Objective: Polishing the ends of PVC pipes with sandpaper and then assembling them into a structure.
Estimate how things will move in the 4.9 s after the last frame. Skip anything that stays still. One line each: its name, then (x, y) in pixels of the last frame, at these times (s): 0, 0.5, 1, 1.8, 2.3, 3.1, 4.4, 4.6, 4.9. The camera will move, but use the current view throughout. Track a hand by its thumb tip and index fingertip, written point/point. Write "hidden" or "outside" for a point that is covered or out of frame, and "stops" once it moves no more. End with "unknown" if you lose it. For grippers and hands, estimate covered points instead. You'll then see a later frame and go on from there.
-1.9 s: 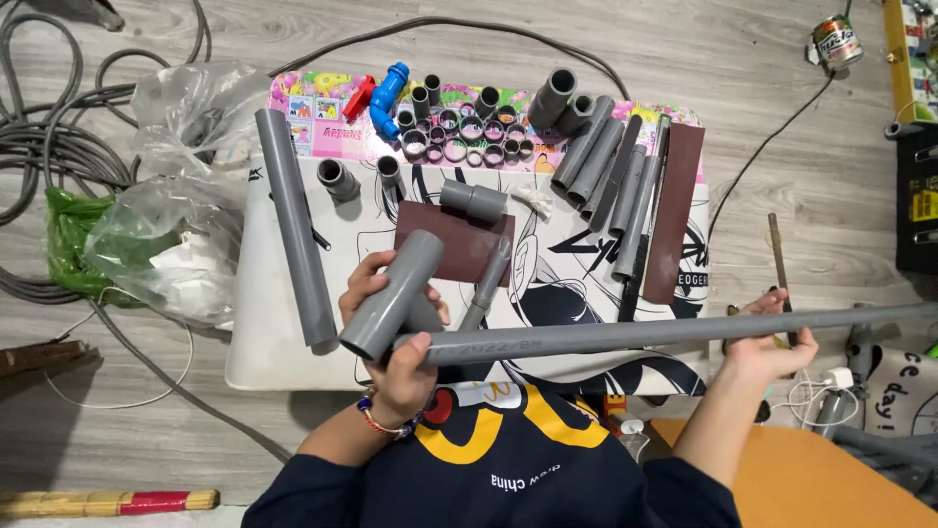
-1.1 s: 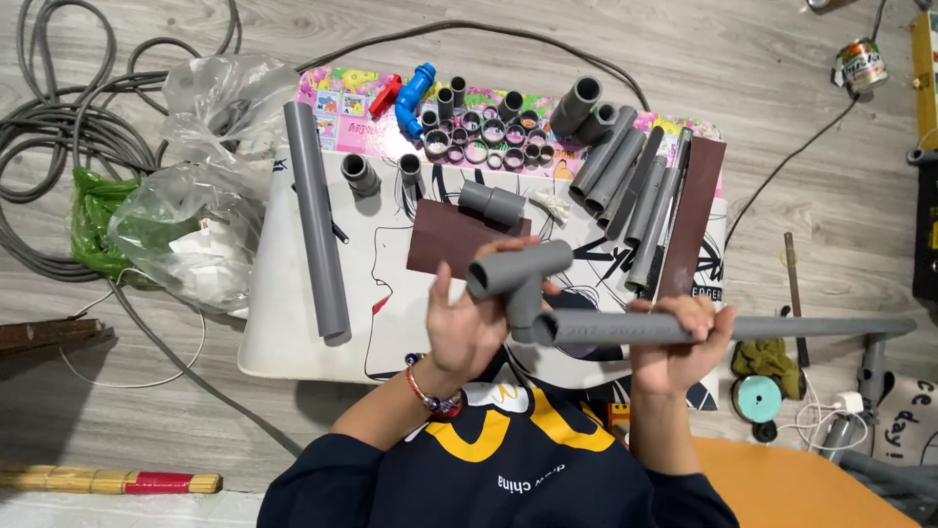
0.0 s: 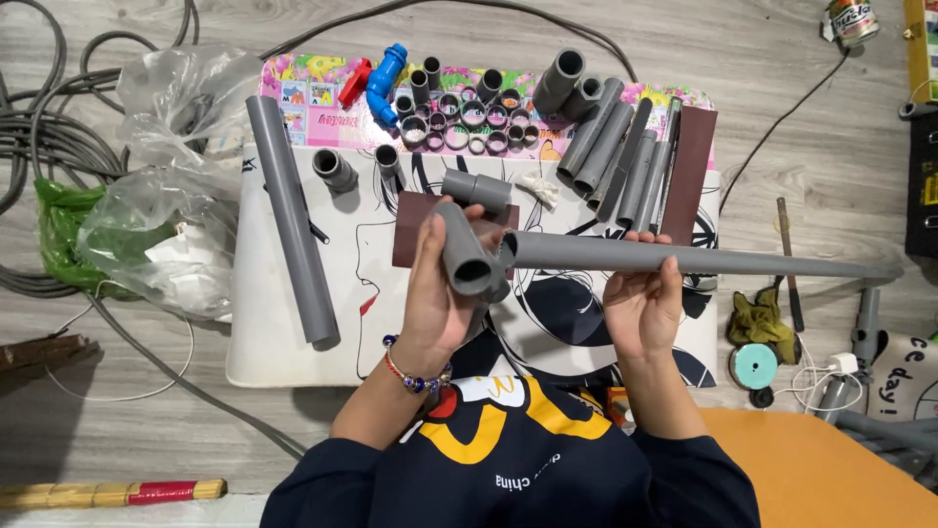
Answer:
long gray PVC pipe: (692, 260) (690, 264) (701, 269) (719, 275) (701, 300) (731, 340) (723, 311) stops
gray PVC Y-branch fitting: (465, 254) (426, 256) (464, 273) (494, 360) (426, 336) (449, 338) (509, 238) (514, 241) (506, 240)
short bevel-cut gray PVC pipe: (500, 266) (500, 266) (500, 266) (500, 266) (500, 266) (500, 266) (310, 238) (349, 209) (367, 207)
left hand: (431, 223)/(448, 200) (463, 271)/(338, 232) (503, 279)/(388, 253) (530, 365)/(547, 329) (471, 359)/(480, 312) (492, 361)/(501, 317) (328, 253)/(303, 219) (356, 227)/(339, 194) (416, 226)/(384, 190)
right hand: (670, 260)/(660, 238) (661, 265)/(653, 247) (658, 268)/(649, 257) (659, 272)/(660, 291) (699, 291)/(676, 301) (741, 310)/(731, 344) (695, 266)/(696, 294) stops

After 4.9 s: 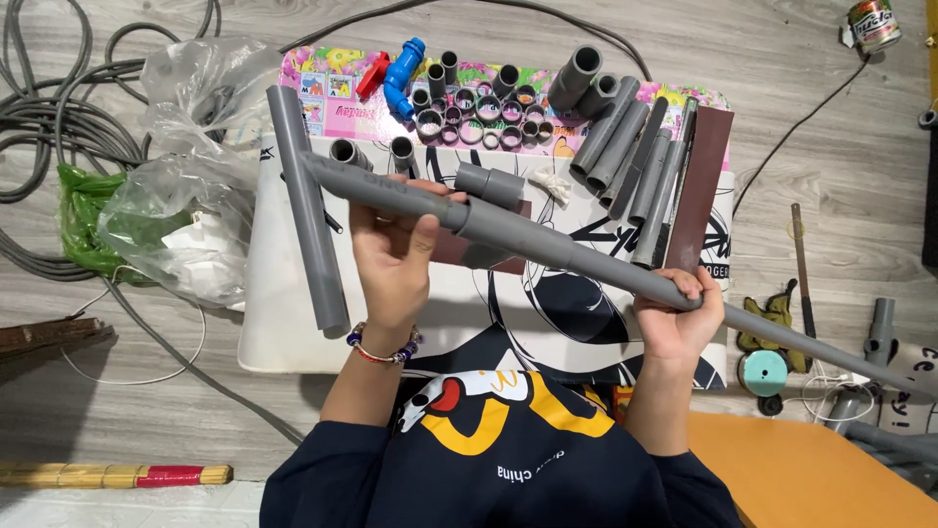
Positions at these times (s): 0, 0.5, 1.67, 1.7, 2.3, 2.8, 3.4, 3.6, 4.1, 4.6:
long gray PVC pipe: (736, 318) (747, 309) (736, 319) (736, 318) (743, 323) (747, 327) (747, 334) stops
gray PVC Y-branch fitting: (517, 238) (540, 219) (519, 238) (520, 237) (523, 242) (527, 246) (520, 252) (519, 255) (495, 246) (529, 259)
short bevel-cut gray PVC pipe: (387, 194) (383, 225) (440, 274) stops
gray PVC threaded adapter: (349, 155) (349, 155) (380, 199) (381, 201) (440, 217) (449, 226) (442, 228) (439, 231) (416, 214) (457, 230)
left hand: (433, 215)/(403, 180) (411, 235)/(385, 204) (363, 208)/(360, 156) (365, 210)/(364, 161) (438, 224)/(459, 206) (462, 243)/(477, 209) (451, 195)/(446, 196) (458, 214)/(445, 213) (429, 192)/(409, 175) (464, 208)/(446, 214)
right hand: (701, 269)/(701, 297) (732, 268)/(729, 290) (700, 272)/(700, 296) (700, 272)/(700, 296) (701, 275)/(701, 298) (697, 278)/(701, 306) (697, 283)/(697, 308) (697, 286)/(697, 312) (686, 292)/(679, 300) (717, 298)/(703, 317)

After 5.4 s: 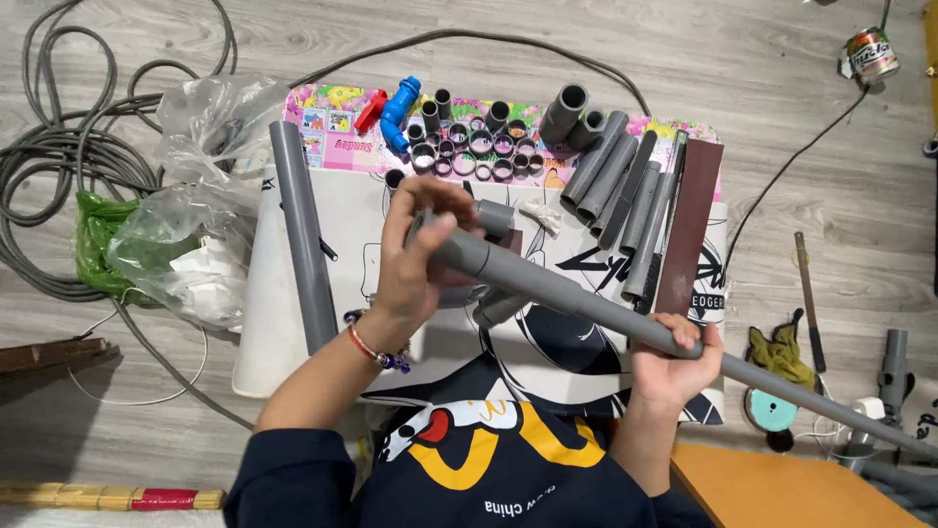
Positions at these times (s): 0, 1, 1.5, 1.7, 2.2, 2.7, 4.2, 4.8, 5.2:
short bevel-cut gray PVC pipe: (448, 296) (448, 296) (448, 296) (448, 296) (448, 296) (448, 296) (437, 298) (304, 247) (345, 235)
gray PVC threaded adapter: (454, 246) (445, 258) (438, 272) (436, 276) (441, 267) (448, 268) (460, 248) (467, 258) (461, 266)
left hand: (453, 216)/(450, 190) (430, 226)/(417, 214) (427, 234)/(405, 228) (435, 252)/(406, 235) (432, 217)/(417, 228) (448, 255)/(416, 254) (429, 309)/(428, 287) (316, 262)/(316, 227) (387, 266)/(399, 223)
right hand: (712, 327)/(699, 346) (621, 389)/(608, 372) (607, 333)/(602, 309) (603, 346)/(592, 317) (620, 331)/(612, 312) (609, 346)/(585, 324) (628, 332)/(620, 318) (628, 339)/(626, 327) (620, 344)/(617, 329)

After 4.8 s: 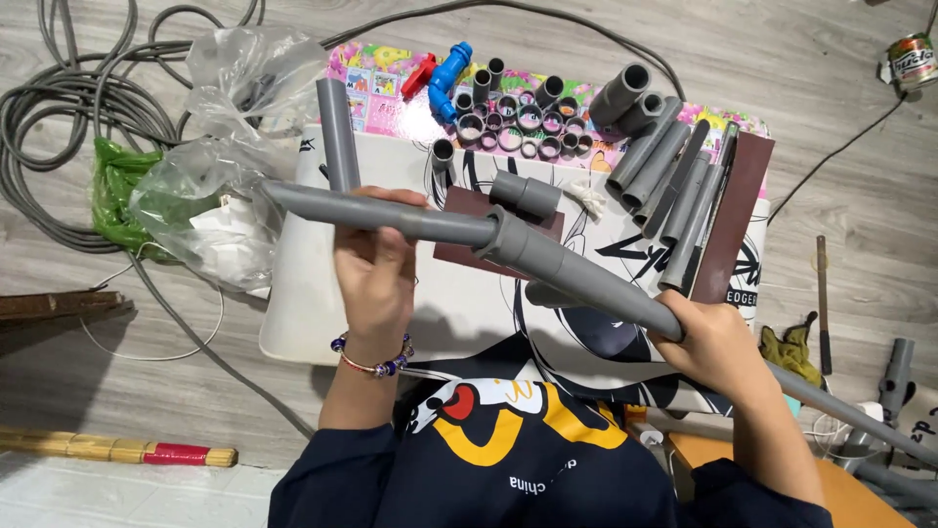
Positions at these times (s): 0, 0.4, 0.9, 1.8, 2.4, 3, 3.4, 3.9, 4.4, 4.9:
long gray PVC pipe: (777, 378) (776, 381) (776, 387) (777, 394) (780, 390) (779, 392) (772, 390) (763, 386) (767, 393) (766, 396)
gray PVC Y-branch fitting: (569, 274) (566, 279) (552, 280) (544, 294) (552, 284) (555, 291) (546, 287) (539, 286) (541, 295) (539, 303)
short bevel-cut gray PVC pipe: (381, 216) (429, 207) (423, 219) (412, 242) (420, 225) (424, 227) (415, 227) (410, 231) (411, 244) (411, 249)
gray PVC threaded adapter: (506, 239) (501, 247) (489, 250) (477, 265) (487, 254) (490, 263) (482, 257) (475, 256) (476, 266) (474, 274)
left hand: (391, 233)/(387, 196) (466, 242)/(476, 199) (404, 218)/(400, 132) (356, 201)/(375, 237) (439, 211)/(426, 174) (449, 259)/(444, 192) (355, 184)/(389, 191) (383, 166)/(391, 208) (333, 240)/(380, 251) (366, 225)/(370, 261)
right hand: (666, 332)/(665, 319) (658, 336)/(658, 321) (646, 341)/(646, 323) (643, 358)/(634, 333) (648, 345)/(648, 327) (653, 356)/(650, 336) (645, 351)/(640, 330) (633, 345)/(631, 324) (633, 357)/(632, 333) (630, 361)/(625, 335)

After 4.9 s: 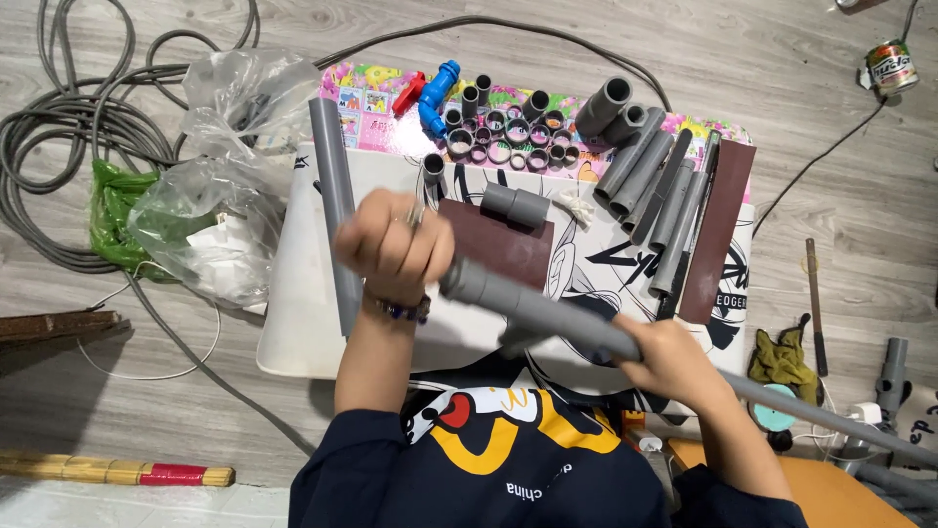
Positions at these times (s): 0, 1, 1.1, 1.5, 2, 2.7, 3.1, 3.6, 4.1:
gray PVC Y-branch fitting: (531, 308) (547, 277) (548, 276) (543, 292) (536, 291) (520, 287) (517, 300) (524, 322) (525, 318)
short bevel-cut gray PVC pipe: (399, 255) (424, 218) (425, 218) (416, 238) (411, 238) (405, 232) (408, 242) (416, 266) (426, 263)
gray PVC threaded adapter: (466, 282) (487, 247) (487, 248) (480, 264) (475, 263) (457, 258) (453, 274) (457, 296) (457, 292)
left hand: (353, 231)/(360, 268) (380, 203)/(398, 161) (380, 223)/(374, 157) (373, 197)/(391, 237) (377, 196)/(394, 215) (385, 179)/(384, 208) (364, 188)/(378, 238) (356, 236)/(384, 267) (395, 216)/(412, 262)
right hand: (622, 363)/(616, 338) (639, 338)/(636, 314) (642, 337)/(641, 316) (639, 351)/(630, 327) (633, 352)/(622, 323) (621, 351)/(607, 312) (621, 355)/(601, 320) (633, 373)/(603, 341) (623, 357)/(623, 341)

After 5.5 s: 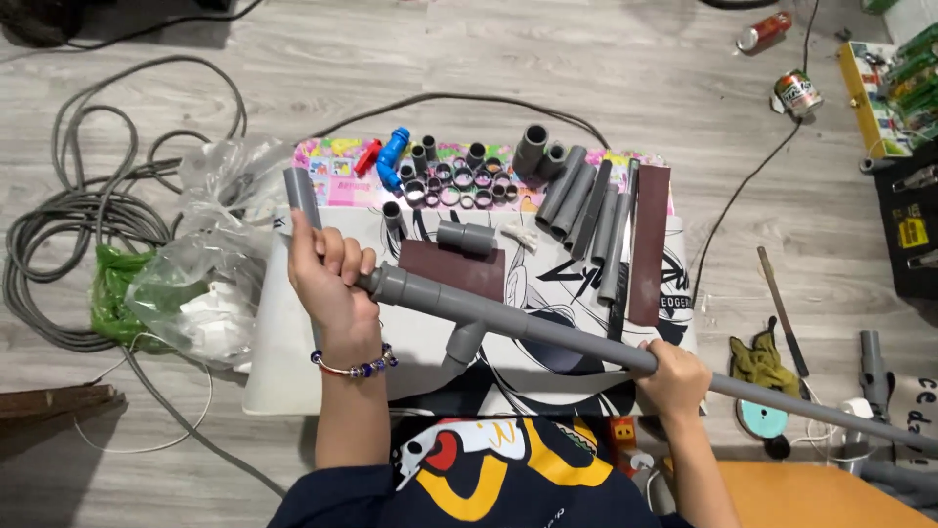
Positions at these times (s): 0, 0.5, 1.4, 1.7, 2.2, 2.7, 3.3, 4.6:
long gray PVC pipe: (696, 377) (701, 379) (700, 328) (688, 329) (656, 305) (622, 220) (538, 237) (573, 330)
gray PVC Y-branch fitting: (473, 311) (482, 328) (467, 189) (453, 192) (390, 141) hidden hidden (144, 253)
short bevel-cut gray PVC pipe: (336, 270) (348, 278) (322, 88) (295, 85) outside hidden hidden hidden
gray PVC threaded adapter: (391, 286) (401, 307) (386, 136) (365, 134) (281, 63) hidden hidden (21, 224)
left hand: (293, 215)/(318, 254) (315, 231)/(331, 275) (474, 248)/(448, 217) (469, 238)/(438, 232) (411, 180)/(409, 162) (503, 106)/(464, 82) (337, 104)/(328, 78) (543, 325)/(545, 307)
right hand: (646, 344)/(651, 361) (650, 352)/(653, 367) (634, 311)/(647, 294) (661, 336)/(686, 282) (774, 380)/(782, 373) (746, 301)/(754, 317) (857, 386)/(862, 394) (654, 320)/(676, 333)

